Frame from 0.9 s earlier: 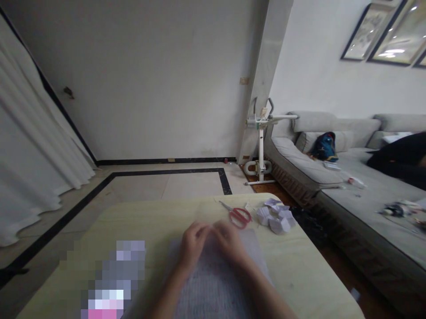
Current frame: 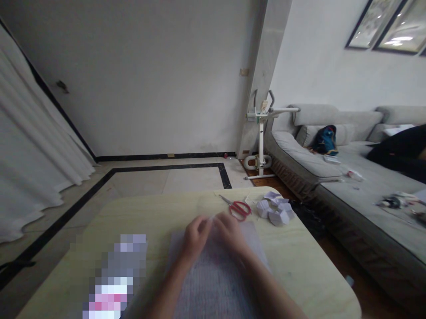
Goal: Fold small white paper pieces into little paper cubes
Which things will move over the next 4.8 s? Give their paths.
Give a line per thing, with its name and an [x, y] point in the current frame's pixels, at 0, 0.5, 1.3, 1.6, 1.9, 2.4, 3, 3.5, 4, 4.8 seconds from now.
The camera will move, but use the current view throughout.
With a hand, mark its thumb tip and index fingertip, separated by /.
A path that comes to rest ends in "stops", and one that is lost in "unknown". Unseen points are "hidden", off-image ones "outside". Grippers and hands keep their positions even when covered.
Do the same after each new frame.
small folded white paper piece: [212, 219] [211, 219] [208, 215] [208, 216] [210, 216] [211, 219] [209, 219] [207, 218] [203, 211] [210, 218]
left hand: [211, 221]/[212, 225] [210, 221]/[212, 222] [201, 213]/[203, 214] [203, 214]/[205, 214] [205, 215]/[206, 216] [210, 218]/[211, 223] [208, 217]/[209, 225] [202, 213]/[211, 216] [204, 215]/[204, 211] [211, 219]/[211, 219]
right hand: [216, 219]/[216, 226] [214, 220]/[214, 222] [218, 215]/[217, 218] [214, 218]/[213, 214] [219, 214]/[219, 218] [218, 215]/[218, 218] [214, 217]/[213, 221] [216, 217]/[214, 218] [209, 222]/[211, 222] [213, 219]/[213, 222]

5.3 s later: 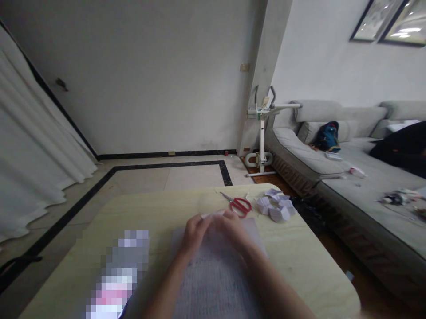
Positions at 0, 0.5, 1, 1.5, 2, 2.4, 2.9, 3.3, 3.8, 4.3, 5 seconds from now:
left hand: [213, 216]/[214, 223] [215, 220]/[215, 228] [214, 219]/[214, 227] [212, 217]/[212, 223] [212, 217]/[212, 224] [212, 216]/[211, 223] [207, 212]/[209, 214] [208, 213]/[209, 208] [211, 215]/[212, 210] [213, 218]/[213, 211] [215, 218]/[212, 217]
right hand: [216, 217]/[214, 222] [215, 216]/[214, 218] [217, 216]/[216, 222] [214, 215]/[214, 222] [219, 213]/[220, 223] [221, 212]/[221, 220] [215, 216]/[210, 219] [213, 218]/[207, 214] [213, 215]/[210, 215] [217, 217]/[214, 217] [217, 218]/[216, 219]

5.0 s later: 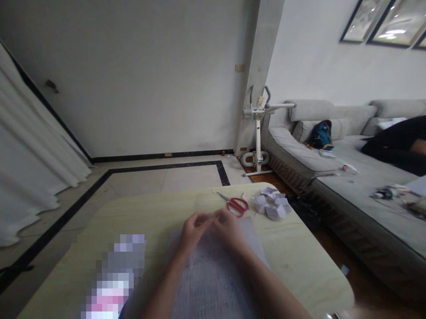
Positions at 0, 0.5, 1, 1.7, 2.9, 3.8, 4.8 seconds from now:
left hand: [212, 219]/[209, 218] [207, 217]/[208, 225] [207, 217]/[209, 219] [206, 215]/[208, 217] [209, 217]/[215, 215] [209, 218]/[209, 215] [199, 212]/[203, 213]
right hand: [214, 219]/[213, 220] [213, 220]/[212, 223] [214, 219]/[214, 216] [210, 221]/[208, 218] [215, 216]/[213, 217] [209, 218]/[204, 216] [280, 220]/[274, 209]

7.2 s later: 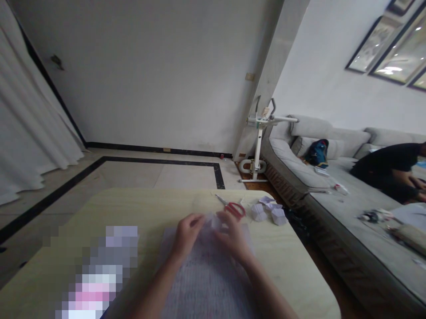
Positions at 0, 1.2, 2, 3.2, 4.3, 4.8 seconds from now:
small folded white paper piece: [206, 218] [205, 215] [209, 218] [214, 223] hidden hidden
small white paper cube: [217, 223] [218, 223] [218, 224] [221, 226] [272, 220] [271, 221]
left hand: [206, 218]/[207, 217] [204, 218]/[204, 218] [207, 221]/[208, 222] [211, 223]/[213, 222] [145, 219]/[147, 214] [99, 259]/[92, 269]
right hand: [215, 232]/[216, 217] [216, 232]/[217, 217] [215, 233]/[215, 218] [220, 234]/[219, 220] [273, 226]/[276, 218] unknown

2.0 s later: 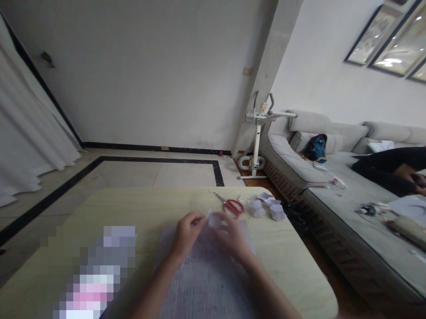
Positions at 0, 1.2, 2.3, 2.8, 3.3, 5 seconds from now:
small white paper cube: [216, 221] [219, 223] [271, 215] stops
small white paper sheet: [111, 254] [111, 254] [111, 254] [113, 253] [183, 258] [203, 265]
small white paper sheet: hidden hidden hidden [112, 253] [180, 258] [179, 277]
left hand: [206, 218]/[206, 219] [209, 220]/[211, 219] [142, 218]/[144, 213] [96, 259]/[90, 269] [145, 266]/[143, 273] [149, 284]/[143, 301]
right hand: [214, 230]/[213, 215] [219, 231]/[217, 217] [272, 221]/[275, 213] unknown

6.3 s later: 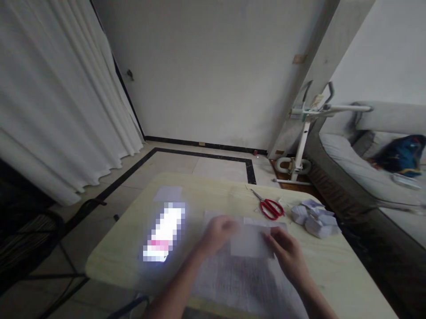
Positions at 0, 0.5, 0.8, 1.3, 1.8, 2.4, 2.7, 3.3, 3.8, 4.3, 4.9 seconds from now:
small white paper sheet: [251, 241] [246, 210] [244, 213] [245, 214] [246, 206] [245, 203] [247, 220] [249, 219] [245, 215] stops
left hand: [239, 225]/[240, 225] [237, 201]/[237, 207] [237, 204]/[234, 212] [235, 204]/[232, 213] [236, 205]/[234, 208] [236, 205]/[234, 207] [241, 210]/[242, 210] [239, 208]/[238, 207] [237, 206]/[235, 208] [238, 207]/[237, 208] [236, 205]/[239, 208]
right hand: [266, 234]/[268, 242] [257, 202]/[257, 211] [258, 207]/[256, 213] [258, 208]/[260, 216] [261, 206]/[258, 212] [253, 211]/[251, 216] [254, 215]/[251, 220] [254, 211]/[252, 214] [253, 210]/[254, 219] [254, 210]/[252, 213] [249, 220]/[250, 201]

